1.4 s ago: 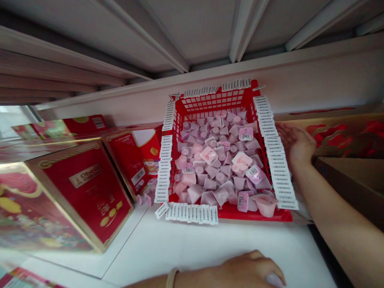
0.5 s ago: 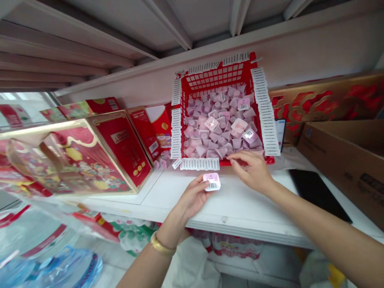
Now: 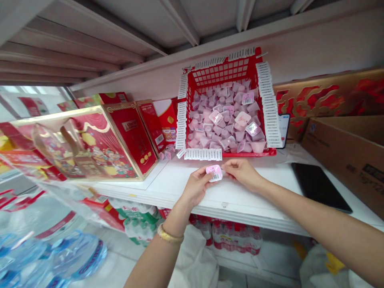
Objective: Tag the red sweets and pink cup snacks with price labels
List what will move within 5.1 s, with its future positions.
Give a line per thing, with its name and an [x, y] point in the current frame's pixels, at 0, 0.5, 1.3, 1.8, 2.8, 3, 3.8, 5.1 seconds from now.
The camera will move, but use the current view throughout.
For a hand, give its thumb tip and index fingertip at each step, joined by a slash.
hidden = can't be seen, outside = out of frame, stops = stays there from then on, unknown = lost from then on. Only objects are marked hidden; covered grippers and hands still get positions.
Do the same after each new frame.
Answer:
pink jelly cup: [214, 173] [212, 172] [213, 177] [214, 178] [216, 177] [225, 166] hidden hidden
pale pink jelly cup: [258, 146] [258, 146] [258, 146] [258, 146] [258, 146] [258, 146] [258, 146] [239, 158]
white price label: hidden hidden [214, 172] [213, 171] [215, 171] [225, 161] hidden hidden
left hand: [217, 174]/[216, 169] [215, 172]/[214, 169] [213, 173]/[216, 169] [217, 173]/[217, 172] [219, 174]/[220, 168] [217, 172]/[217, 163] outside [237, 160]/[241, 159]
right hand: [220, 168]/[224, 172] [220, 161]/[223, 162] [221, 175]/[225, 177] [218, 174]/[223, 171] [217, 175]/[223, 173] [227, 162]/[232, 162] outside [246, 165]/[241, 164]

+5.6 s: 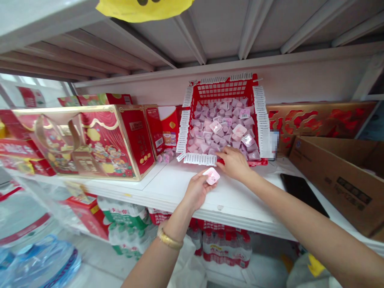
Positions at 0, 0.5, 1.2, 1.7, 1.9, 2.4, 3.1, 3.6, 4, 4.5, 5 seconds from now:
pale pink jelly cup: [211, 176] [211, 176] [212, 177] [209, 179] [212, 178] [215, 182] [216, 182] [216, 182] [256, 174] hidden hidden
white price label: hidden hidden [218, 166] [216, 172] [215, 172] [211, 175] [214, 175] [214, 175] [259, 167] hidden hidden
left hand: [211, 177]/[212, 171] [210, 177]/[211, 170] [211, 178]/[213, 170] [215, 180]/[209, 173] [217, 178]/[210, 173] [218, 178]/[216, 173] [215, 178]/[217, 173] [218, 178]/[218, 173] [263, 174]/[261, 165] outside [246, 145]/[249, 137]
right hand: [217, 162]/[214, 155] [217, 162]/[215, 157] [220, 164]/[223, 166] [219, 171]/[223, 171] [219, 171]/[222, 171] [217, 175]/[221, 175] [217, 174]/[219, 175] [217, 177]/[219, 176] [265, 170]/[267, 168] outside [309, 155]/[301, 154]

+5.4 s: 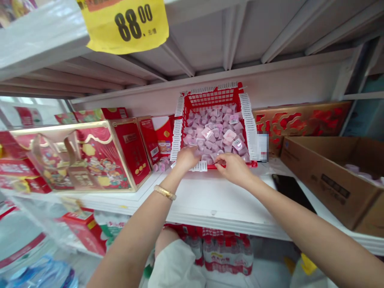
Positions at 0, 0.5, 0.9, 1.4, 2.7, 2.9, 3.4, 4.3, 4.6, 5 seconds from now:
pink jelly cup: hidden [192, 165] [197, 175] [197, 179] [211, 190] [211, 191] [213, 191] [218, 187] [270, 167] [366, 157]
white price label: hidden hidden hidden hidden [212, 183] [212, 185] [215, 186] [221, 182] [276, 161] hidden
left hand: [200, 155]/[198, 149] [191, 165]/[194, 162] [198, 174]/[199, 172] [199, 177]/[198, 176] [213, 186]/[215, 183] [214, 188]/[217, 183] [215, 191]/[217, 184] [217, 186]/[216, 179] [268, 166]/[266, 157] [343, 155]/[350, 141]
right hand: [218, 165]/[215, 164] [208, 172]/[207, 169] [208, 171]/[206, 171] [213, 168]/[208, 168] [217, 184]/[216, 180] [215, 187]/[216, 185] [217, 189]/[218, 187] [222, 185]/[225, 183] [277, 165]/[280, 164] [378, 148]/[382, 147]

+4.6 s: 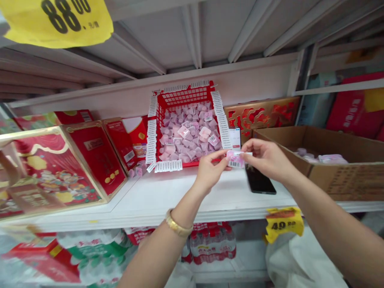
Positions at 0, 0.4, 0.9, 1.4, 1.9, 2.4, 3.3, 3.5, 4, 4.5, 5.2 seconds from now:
pink jelly cup: [235, 159] [305, 143] hidden hidden hidden hidden hidden hidden hidden hidden hidden
pink jelly cup: hidden hidden hidden [190, 150] [208, 166] [211, 169] [211, 174] [211, 175] [211, 179] stops
left hand: [233, 158]/[232, 151] [290, 143]/[295, 131] [203, 151]/[205, 141] [194, 154]/[193, 142] [205, 166]/[204, 164] [208, 170]/[206, 166] [208, 170]/[209, 167] [211, 172]/[209, 169] [210, 176]/[210, 173] stops
right hand: [239, 157]/[242, 156] [312, 134]/[314, 134] [229, 157]/[225, 157] [213, 156]/[211, 156] [234, 154]/[237, 153] unknown

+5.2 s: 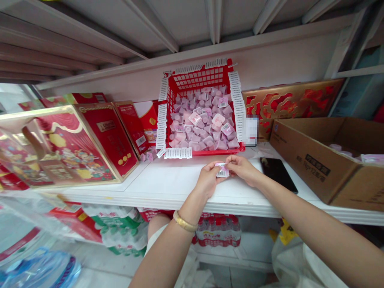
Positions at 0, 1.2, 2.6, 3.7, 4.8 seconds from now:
pink jelly cup: [222, 170] [362, 130] hidden hidden hidden
white price label: hidden hidden hidden [245, 141] [227, 144]
left hand: [222, 168]/[222, 164] [348, 130]/[354, 116] [227, 148]/[226, 135] [227, 147]/[226, 143] [227, 147]/[227, 143]
right hand: [224, 167]/[226, 166] [369, 121]/[369, 122] [252, 140]/[254, 137] [248, 140]/[249, 141] [231, 145]/[233, 143]

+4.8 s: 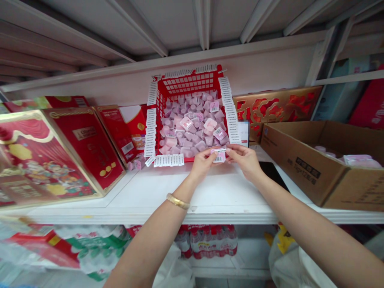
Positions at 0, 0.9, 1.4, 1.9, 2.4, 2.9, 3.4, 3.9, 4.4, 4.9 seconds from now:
pink jelly cup: [218, 156] [221, 160] [221, 160] [245, 145] hidden hidden hidden hidden hidden hidden
pink jelly cup: hidden hidden hidden hidden hidden hidden hidden hidden [184, 144] [172, 171]
white price label: [220, 150] [222, 154] [222, 154] [248, 141] hidden hidden hidden hidden hidden hidden
black smartphone: [272, 174] [272, 174] [272, 174] [272, 174] [272, 174] [266, 172] [213, 174] [216, 166] [221, 167] [221, 167]
left hand: [221, 153]/[221, 149] [223, 158]/[224, 154] [223, 157]/[225, 153] [248, 143]/[249, 137] [325, 136]/[321, 114] [225, 174]/[235, 169] [196, 174]/[206, 169] [182, 153]/[184, 146] [188, 146]/[187, 139] [166, 167]/[167, 166]
right hand: [225, 151]/[226, 148] [225, 156]/[226, 155] [222, 157]/[226, 155] [248, 144]/[250, 144] [351, 124]/[354, 115] [255, 181]/[261, 174] [224, 182]/[208, 179] [218, 172]/[206, 172] [191, 173]/[189, 172] [183, 168]/[187, 168]

